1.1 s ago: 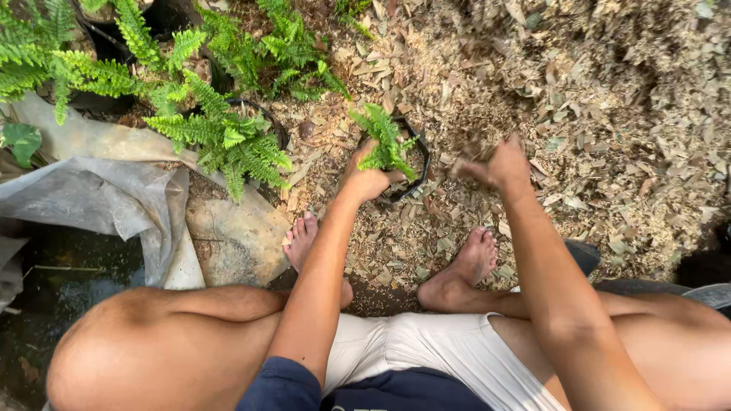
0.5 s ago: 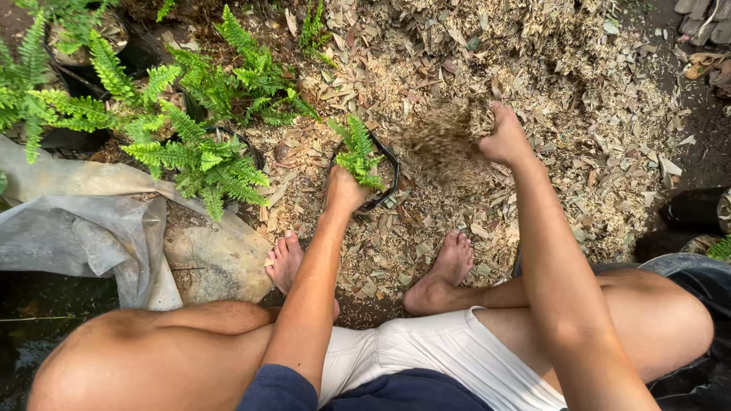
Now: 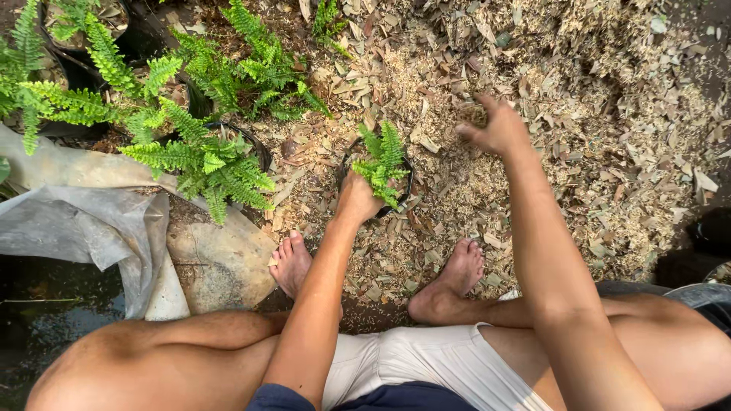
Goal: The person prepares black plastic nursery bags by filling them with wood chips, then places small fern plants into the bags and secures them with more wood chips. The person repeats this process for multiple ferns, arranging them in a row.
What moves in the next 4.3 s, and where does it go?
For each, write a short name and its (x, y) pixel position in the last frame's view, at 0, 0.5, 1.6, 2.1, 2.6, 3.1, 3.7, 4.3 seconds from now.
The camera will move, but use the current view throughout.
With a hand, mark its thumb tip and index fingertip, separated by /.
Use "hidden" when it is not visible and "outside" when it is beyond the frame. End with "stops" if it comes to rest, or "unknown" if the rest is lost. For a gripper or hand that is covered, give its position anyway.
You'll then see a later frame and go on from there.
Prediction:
small green fern: (382, 163) (366, 145) (382, 122) (386, 148) (385, 157) (368, 164) (366, 163) (383, 168)
left hand: (390, 184)/(385, 176) (385, 170)/(384, 168) (396, 156)/(379, 156) (376, 176)/(375, 160) (376, 182)/(376, 170) (352, 180)/(335, 165) (365, 191)/(347, 173) (379, 199)/(383, 166)
right hand: (452, 135)/(470, 94) (449, 187)/(461, 149) (400, 197)/(393, 179) (393, 229)/(374, 197) (392, 180)/(393, 163) (401, 175)/(417, 158) (436, 176)/(442, 140) (437, 174)/(429, 141)

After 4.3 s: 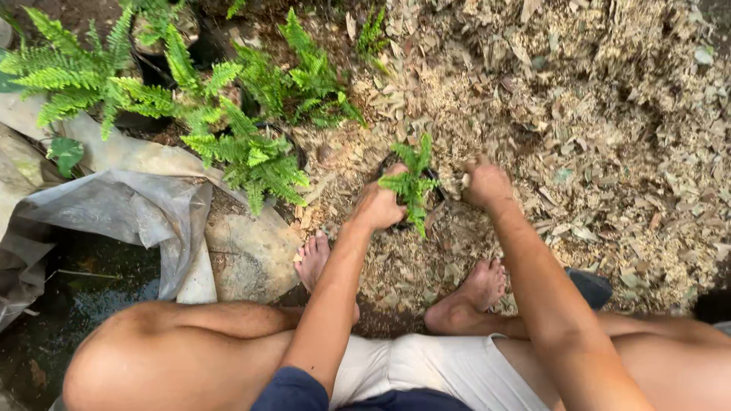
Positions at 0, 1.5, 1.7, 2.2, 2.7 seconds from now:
small green fern: (412, 179) (434, 214) (430, 212) (412, 164) (400, 168)
left hand: (406, 208)/(412, 177) (408, 221)/(423, 195) (416, 217)/(424, 195) (421, 180)/(418, 177) (418, 190)/(408, 185)
right hand: (465, 190)/(459, 158) (413, 173)/(406, 160) (391, 174)/(386, 165) (435, 191)/(442, 208) (442, 230)/(469, 192)

